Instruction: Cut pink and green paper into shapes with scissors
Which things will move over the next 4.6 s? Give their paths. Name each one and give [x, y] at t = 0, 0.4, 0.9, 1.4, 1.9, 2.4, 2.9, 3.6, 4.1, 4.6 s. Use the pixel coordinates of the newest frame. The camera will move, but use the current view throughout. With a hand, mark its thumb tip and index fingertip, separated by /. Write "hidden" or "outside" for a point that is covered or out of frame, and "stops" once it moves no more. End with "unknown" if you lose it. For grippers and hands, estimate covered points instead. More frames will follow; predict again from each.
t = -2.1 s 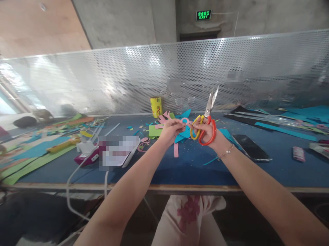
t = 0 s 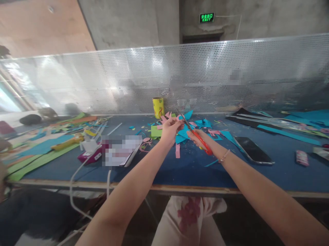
scissors with red and yellow handles: [194, 133] [194, 133] [194, 134] [194, 133] [194, 132] [195, 132] [195, 133] [194, 133] [205, 122] [204, 123]
small pink and blue paper circle: [180, 118] [180, 118] [180, 118] [180, 118] [180, 117] [180, 117] [180, 117] [180, 117] [190, 122] [192, 125]
left hand: [183, 121]/[179, 122] [184, 121]/[179, 123] [183, 121]/[180, 123] [183, 120]/[180, 122] [182, 120]/[180, 122] [182, 121]/[178, 121] [182, 120]/[179, 120] [182, 120]/[178, 120] [191, 126]/[187, 126] [193, 128]/[188, 128]
right hand: [185, 136]/[192, 138] [185, 134]/[193, 139] [185, 133]/[192, 139] [185, 131]/[190, 139] [186, 130]/[190, 139] [188, 130]/[189, 140] [188, 130]/[191, 140] [186, 131]/[193, 140] [192, 126]/[197, 125] [192, 126]/[197, 125]

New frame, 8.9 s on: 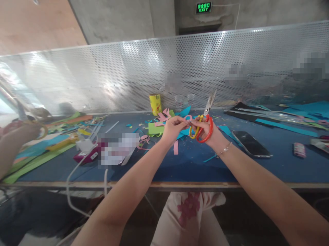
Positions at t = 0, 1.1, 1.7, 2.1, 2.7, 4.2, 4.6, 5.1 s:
scissors with red and yellow handles: [205, 119] [201, 119] [202, 118] [200, 119] [202, 119] [199, 121] [195, 128] [193, 129]
small pink and blue paper circle: [188, 119] [184, 120] [188, 122] [185, 120] [188, 122] [182, 119] [176, 114] [176, 113]
left hand: [190, 121]/[187, 123] [187, 121]/[185, 122] [190, 124]/[187, 124] [188, 122]/[186, 123] [191, 124]/[187, 125] [184, 121]/[181, 121] [177, 116]/[176, 117] [178, 116]/[175, 117]
right hand: [192, 121]/[197, 121] [189, 124]/[193, 123] [190, 123]/[194, 123] [189, 124]/[193, 124] [191, 124]/[194, 123] [188, 126]/[194, 126] [186, 134]/[191, 132] [184, 130]/[192, 133]

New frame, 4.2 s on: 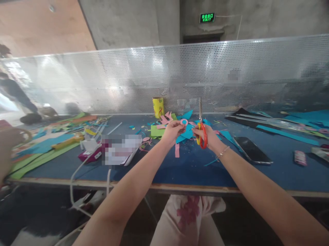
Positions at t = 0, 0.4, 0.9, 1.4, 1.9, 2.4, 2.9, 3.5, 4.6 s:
scissors with red and yellow handles: [200, 125] [196, 132] stops
small pink and blue paper circle: [184, 122] [178, 117] stops
left hand: [186, 125]/[183, 124] [179, 120]/[178, 121] stops
right hand: [190, 130]/[195, 130] [187, 137]/[192, 135] [186, 133]/[193, 137] [185, 134]/[191, 138] [186, 133]/[190, 139] unknown

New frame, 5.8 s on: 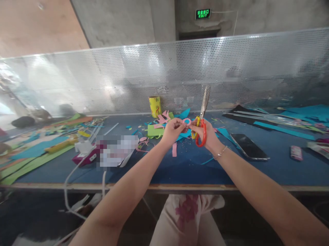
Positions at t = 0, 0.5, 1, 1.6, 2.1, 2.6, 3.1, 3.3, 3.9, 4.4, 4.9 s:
scissors with red and yellow handles: [201, 121] [202, 121] [204, 121] [201, 121] [202, 121] [202, 123] [202, 122] [202, 121] [201, 121] [192, 128] [191, 133]
small pink and blue paper circle: [187, 122] [187, 122] [187, 123] [187, 123] [187, 123] [187, 123] [184, 122] [185, 124] [188, 126] [179, 118] [176, 116]
left hand: [187, 124]/[184, 125] [188, 125]/[184, 126] [188, 125]/[185, 127] [188, 127]/[187, 127] [189, 127]/[186, 127] [189, 126]/[186, 126] [187, 125]/[183, 126] [186, 126]/[183, 126] [189, 128]/[188, 129] [181, 119]/[177, 121] [179, 118]/[175, 120]
right hand: [188, 126]/[192, 125] [189, 125]/[194, 124] [190, 125]/[196, 124] [189, 126]/[193, 126] [189, 126]/[194, 125] [191, 126]/[196, 124] [191, 126]/[195, 124] [191, 125]/[195, 124] [188, 126]/[192, 125] [183, 130]/[190, 134] [181, 134]/[189, 139]

